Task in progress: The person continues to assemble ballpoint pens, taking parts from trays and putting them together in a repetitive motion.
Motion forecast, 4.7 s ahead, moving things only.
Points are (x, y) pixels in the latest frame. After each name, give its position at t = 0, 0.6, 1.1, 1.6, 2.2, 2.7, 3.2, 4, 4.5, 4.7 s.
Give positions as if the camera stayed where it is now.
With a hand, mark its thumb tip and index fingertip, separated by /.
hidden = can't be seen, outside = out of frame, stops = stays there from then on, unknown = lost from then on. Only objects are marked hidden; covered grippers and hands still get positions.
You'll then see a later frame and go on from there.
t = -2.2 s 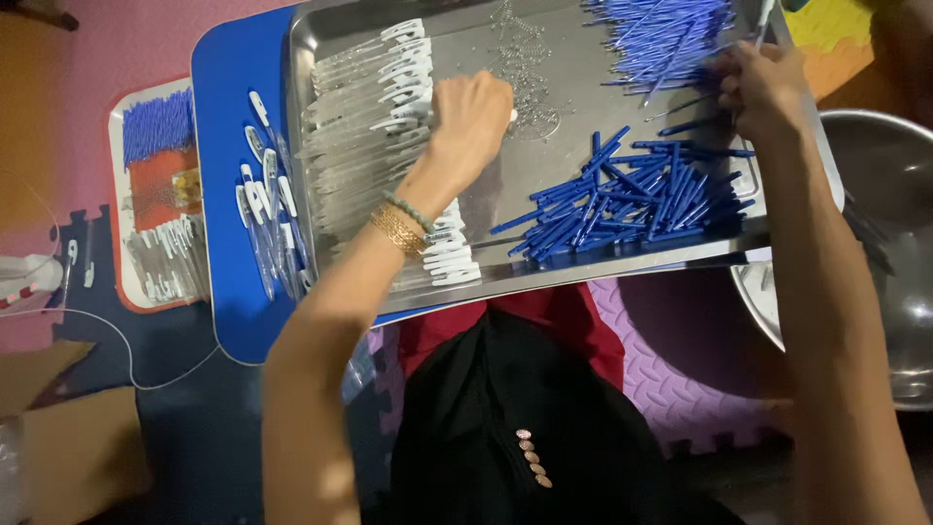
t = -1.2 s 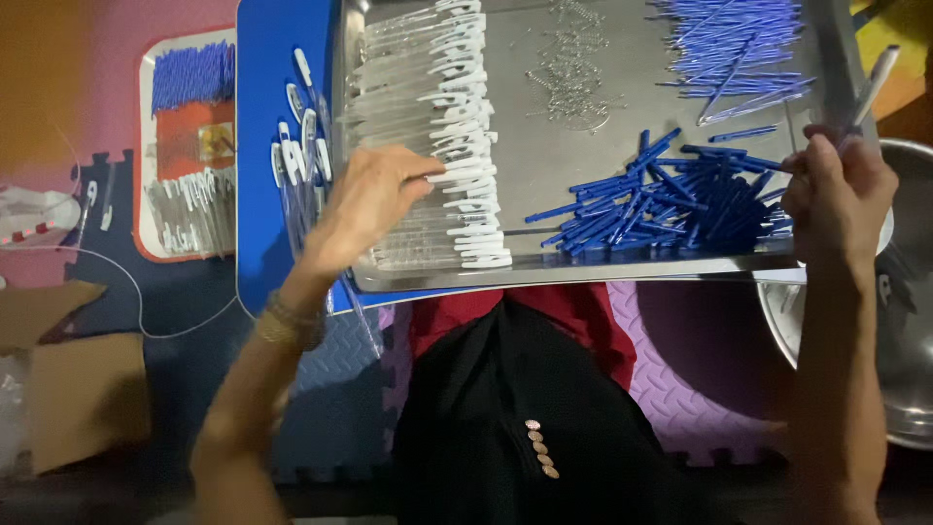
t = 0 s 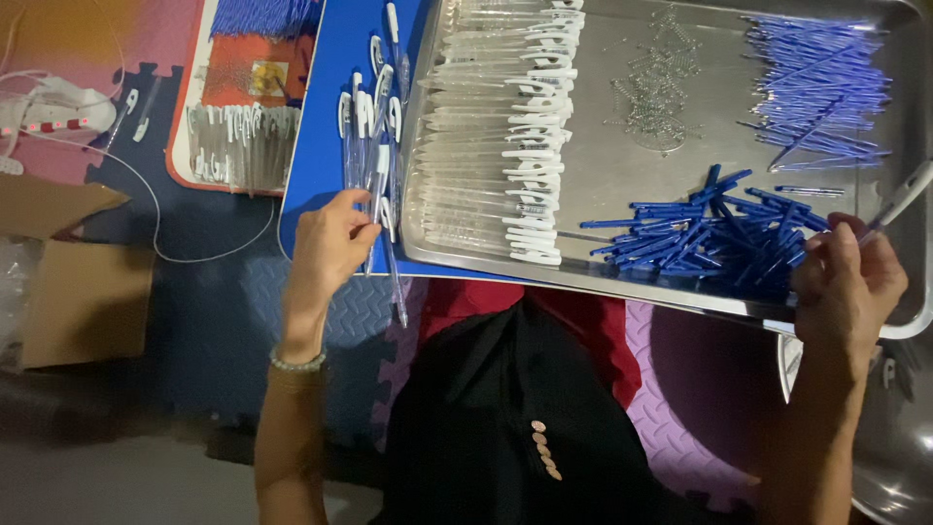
clear pen with white clip and blue button: (882, 219) (797, 227) (695, 217) (698, 231) (682, 267) (749, 199) (733, 138) (703, 202) (698, 202) (740, 171)
clear pen barrel with white clip: (376, 201) (494, 217) (547, 228) (553, 232) (561, 239) (569, 259) (567, 306) (554, 317) (574, 307) (573, 309)
dark blue plastic plunger: hidden (502, 133) (561, 156) (568, 163) (584, 162) (611, 193) (642, 217) (679, 234) hidden hidden
thin blue ink refill: hidden hidden hidden hidden hidden hidden hidden (607, 246) (637, 248) (657, 240)
left hand: (371, 223)/(370, 203) (494, 233)/(516, 196) (553, 247)/(562, 205) (562, 246)/(567, 213) (570, 248)/(574, 216) (578, 271)/(595, 227) (576, 315)/(608, 241) (566, 322)/(597, 247) (588, 316)/(624, 246) (589, 316)/(629, 251)
right hand: (840, 225)/(835, 220) (783, 216)/(727, 223) (600, 218)/(609, 211) (587, 224)/(619, 217) (573, 224)/(594, 229) (667, 180)/(635, 183) (687, 160)/(659, 182) (674, 221)/(671, 230) (654, 225)/(641, 229) (694, 198)/(679, 221)

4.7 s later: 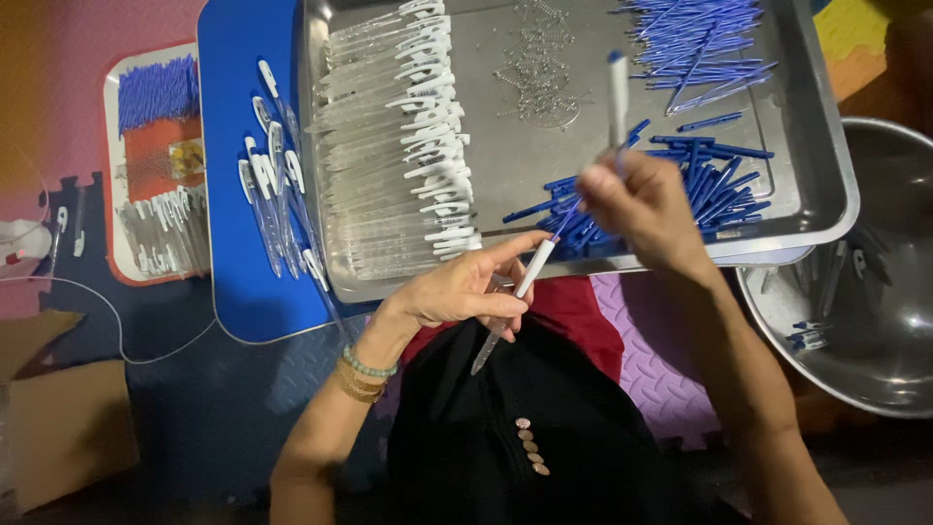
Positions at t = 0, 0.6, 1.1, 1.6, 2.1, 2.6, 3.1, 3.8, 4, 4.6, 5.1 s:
clear pen with white clip and blue button: (618, 131) (720, 66) (858, 39) (831, 35) (746, 80) (695, 66) (703, 73) (699, 100) (735, 93) (695, 146) (675, 175)
clear pen barrel with white clip: (512, 306) (495, 302) (460, 105) (459, 51) (383, 66) (357, 99) (358, 99) (380, 71) hidden hidden hidden
thin blue ink refill: (566, 219) (605, 174) (737, 83) (722, 75) (696, 90) hidden hidden hidden hidden hidden hidden
left hand: (525, 310)/(549, 234) (508, 307)/(548, 235) (454, 90)/(488, 104) (469, 66)/(484, 60) (399, 70)/(406, 52) (366, 110)/(373, 70) (368, 109)/(375, 70) (378, 81)/(386, 62) (278, 116)/(284, 88) (335, 291)/(310, 280) (339, 311)/(311, 281)
right hand: (585, 170)/(582, 194) (677, 87)/(668, 117) (820, 29)/(809, 59) (793, 50)/(772, 63) (736, 89)/(743, 98) (700, 68)/(698, 66) (722, 72)/(708, 65) (699, 110)/(685, 104) (714, 114)/(708, 114) (664, 159)/(651, 164) (639, 183)/(629, 190)

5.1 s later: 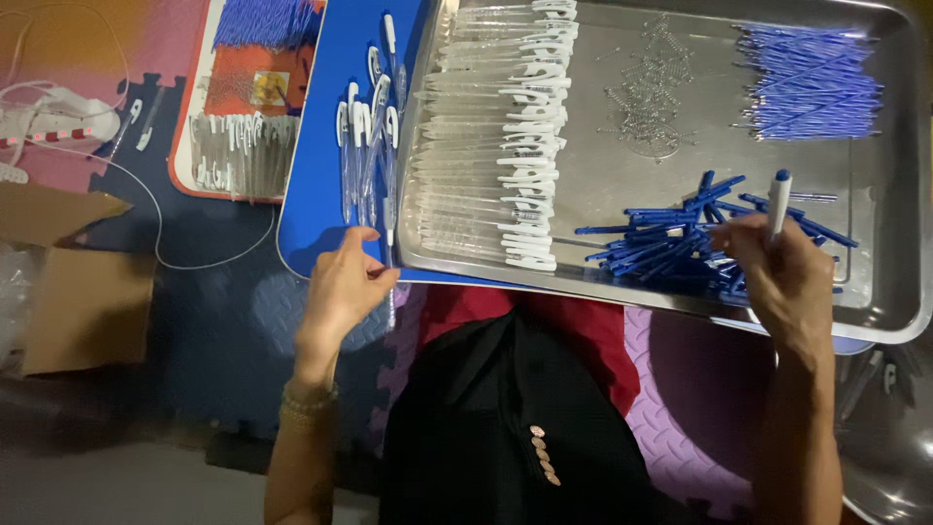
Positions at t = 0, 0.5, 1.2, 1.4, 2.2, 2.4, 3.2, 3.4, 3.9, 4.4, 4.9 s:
clear pen with white clip and blue button: (774, 233) (808, 259) (658, 245) (666, 249) (668, 252) (666, 256) (664, 188) (657, 186) (767, 157) (764, 245) (659, 231)
clear pen barrel with white clip: (391, 262) (389, 270) (532, 239) (539, 244) (543, 241) (543, 241) (557, 280) (557, 292) (556, 316) (555, 301) (561, 224)
dark blue plastic plunger: hidden hidden (542, 175) (554, 180) (562, 181) (561, 177) (608, 220) (612, 231) (671, 215) hidden hidden
left hand: (395, 271)/(375, 235) (401, 282)/(399, 270) (550, 272)/(550, 221) (551, 259)/(556, 229) (557, 259)/(557, 230) (556, 253)/(556, 226) (572, 283)/(587, 250) (569, 304)/(587, 252) (573, 323)/(603, 250) (575, 308)/(610, 242) (593, 226)/(583, 233)
right hand: (733, 232)/(720, 235) (806, 250)/(742, 259) (571, 239)/(584, 233) (585, 236)/(601, 231) (587, 234)/(605, 230) (578, 233)/(596, 234) (616, 219)/(597, 217) (616, 217)/(609, 230) (726, 176)/(716, 179) (706, 243)/(727, 254) (634, 223)/(604, 225)

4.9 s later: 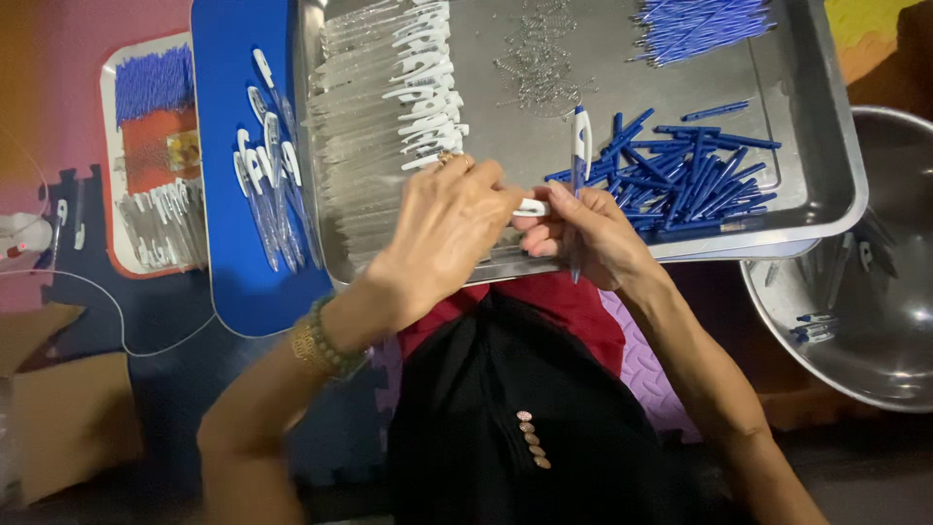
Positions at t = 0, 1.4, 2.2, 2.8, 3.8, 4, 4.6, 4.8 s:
clear pen with white clip and blue button: (577, 190) (785, 65) (589, 116) (611, 61) (657, 104) (649, 126) (589, 188) (582, 194)
clear pen barrel with white clip: (474, 213) (460, 189) (480, 128) (504, 182) (605, 231) stops
left hand: (507, 206)/(500, 216) (480, 196)/(498, 163) (526, 125)/(518, 125) (500, 178)/(521, 182) (569, 197)/(586, 178) (460, 168)/(493, 132) (391, 176)/(450, 133) (421, 170)/(432, 163)
right hand: (550, 189)/(525, 199) (748, 71)/(749, 78) (561, 102)/(531, 116) (580, 83)/(568, 77) (619, 118)/(605, 76) (611, 139)/(601, 95) (557, 192)/(545, 162) (548, 202)/(534, 173)

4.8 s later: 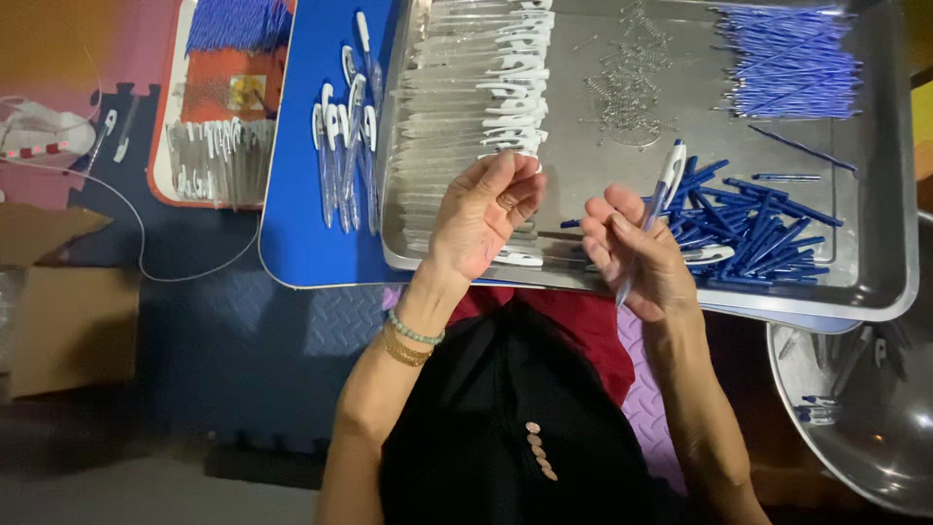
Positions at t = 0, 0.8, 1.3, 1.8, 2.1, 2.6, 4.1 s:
clear pen with white clip and blue button: (650, 222) (649, 257) (644, 252) (679, 253) (672, 229) (661, 225) (657, 167)
clear pen barrel with white clip: (322, 165) (322, 165) (334, 169) (369, 177) (486, 206) (528, 228) (547, 276)
dark blue plastic plunger: hidden hidden hidden (349, 87) (489, 117) (538, 150) (603, 209)
left hand: (508, 161)/(519, 157) (276, 129)/(308, 139) (347, 173)/(323, 157) (377, 194)/(375, 157) (485, 214)/(506, 193) (529, 239)/(544, 207) (557, 280)/(577, 242)
right hand: (615, 222)/(607, 191) (621, 253)/(594, 264) (615, 248)/(591, 257) (720, 231)/(630, 238) (591, 243)/(614, 221) (572, 220)/(585, 208) (605, 194)/(599, 205)

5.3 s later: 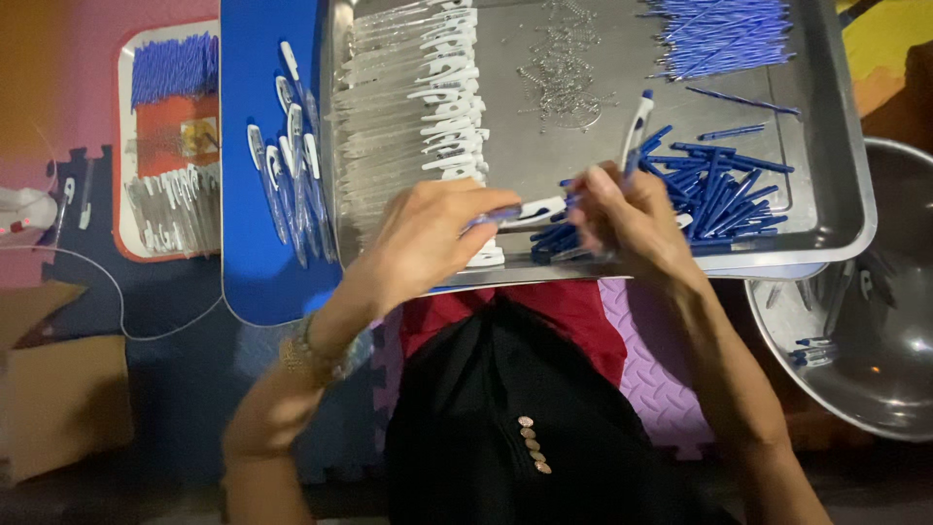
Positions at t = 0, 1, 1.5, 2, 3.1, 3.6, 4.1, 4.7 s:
clear pen with white clip and blue button: (630, 163) (668, 166) (657, 162) (800, 76) (744, 174) (714, 205) stops
clear pen barrel with white clip: (488, 220) (437, 174) (510, 173) (531, 107) (375, 191) (409, 189) hidden hidden
thin blue ink refill: hidden (580, 180) (574, 184) (726, 94) hidden hidden hidden hidden
left hand: (491, 226)/(517, 202) (427, 172)/(462, 164) (537, 185)/(545, 184) (536, 93)/(545, 103) (396, 206)/(406, 184) (418, 204)/(419, 167) (297, 209)/(275, 186) (292, 190)/(267, 178)
right hand: (594, 171)/(574, 191) (620, 179)/(608, 179) (609, 180)/(597, 180) (767, 89)/(762, 84) (737, 166)/(725, 146) (723, 215)/(700, 175) (713, 194)/(699, 179) (716, 205)/(704, 181)

